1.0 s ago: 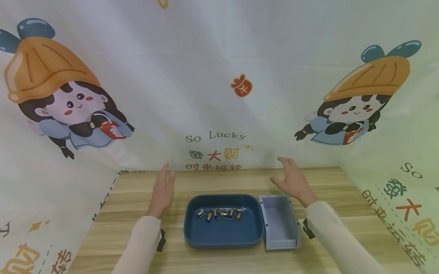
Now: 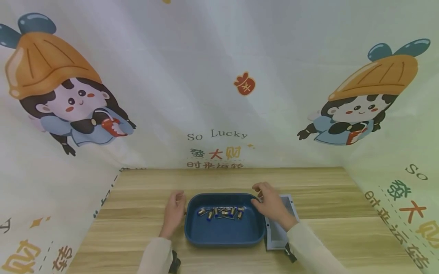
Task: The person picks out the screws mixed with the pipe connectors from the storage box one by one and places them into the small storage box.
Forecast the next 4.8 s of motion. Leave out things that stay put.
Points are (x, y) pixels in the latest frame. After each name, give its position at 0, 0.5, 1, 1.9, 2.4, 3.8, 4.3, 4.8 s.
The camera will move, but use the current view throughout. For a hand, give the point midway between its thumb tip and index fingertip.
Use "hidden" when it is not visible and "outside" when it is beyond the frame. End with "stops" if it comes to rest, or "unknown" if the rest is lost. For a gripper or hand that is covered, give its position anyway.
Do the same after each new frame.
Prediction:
small metal screw: hidden hidden hidden hidden hidden (245, 200) (263, 201) (270, 204)
left hand: (182, 189) (185, 197) (185, 201) stops
right hand: (245, 190) (235, 204) (231, 210) (227, 212) (227, 212) (242, 197) (258, 196) (266, 203)

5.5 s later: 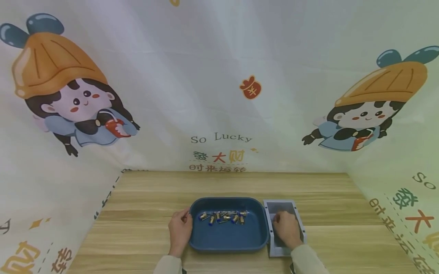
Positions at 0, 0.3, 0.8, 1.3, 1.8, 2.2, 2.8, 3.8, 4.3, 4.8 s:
right hand: (267, 216) (267, 218) (267, 218) (269, 210) (269, 198) (262, 193) (249, 197) (237, 210) (234, 215) (232, 217)

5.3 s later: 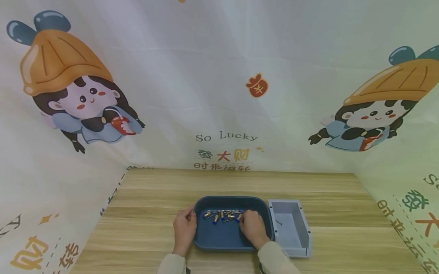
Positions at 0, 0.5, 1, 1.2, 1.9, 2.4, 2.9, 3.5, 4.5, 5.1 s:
small metal screw: hidden hidden hidden hidden (237, 211) (249, 205) (268, 206) (281, 209) hidden hidden
right hand: (235, 216) (235, 217) (234, 217) (233, 214) (232, 208) (243, 203) (261, 201) (273, 208) (269, 219) (270, 220)

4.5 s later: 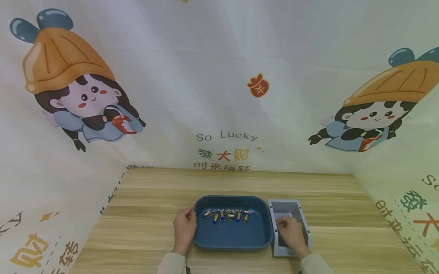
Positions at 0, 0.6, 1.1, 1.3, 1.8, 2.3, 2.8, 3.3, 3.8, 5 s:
right hand: (269, 219) (269, 220) (269, 213) (268, 209) (263, 200) (250, 201) (236, 205) (229, 212) (225, 215) (226, 215)

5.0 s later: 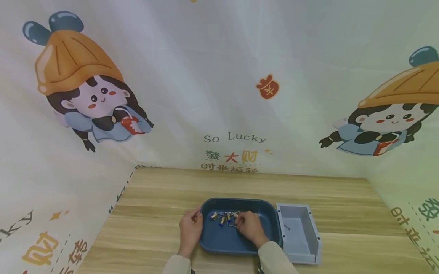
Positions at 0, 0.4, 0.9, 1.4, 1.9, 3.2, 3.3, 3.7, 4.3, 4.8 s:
small metal screw: (232, 225) (232, 225) (233, 225) (232, 225) (235, 226) (242, 225) (243, 222) (253, 215) (276, 208) (290, 212)
right hand: (232, 218) (232, 219) (231, 220) (231, 220) (233, 222) (240, 217) (241, 215) (250, 209) (273, 203) (285, 207)

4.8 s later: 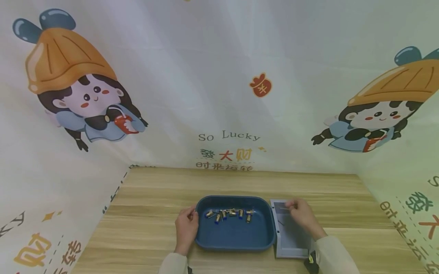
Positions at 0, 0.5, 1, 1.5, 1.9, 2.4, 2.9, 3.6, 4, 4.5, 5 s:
small metal screw: (284, 208) hidden hidden hidden hidden hidden hidden (282, 224) stops
right hand: (279, 203) (275, 211) (274, 216) (274, 205) (267, 199) (250, 198) (238, 203) (231, 205) (231, 205) (231, 209) (233, 210)

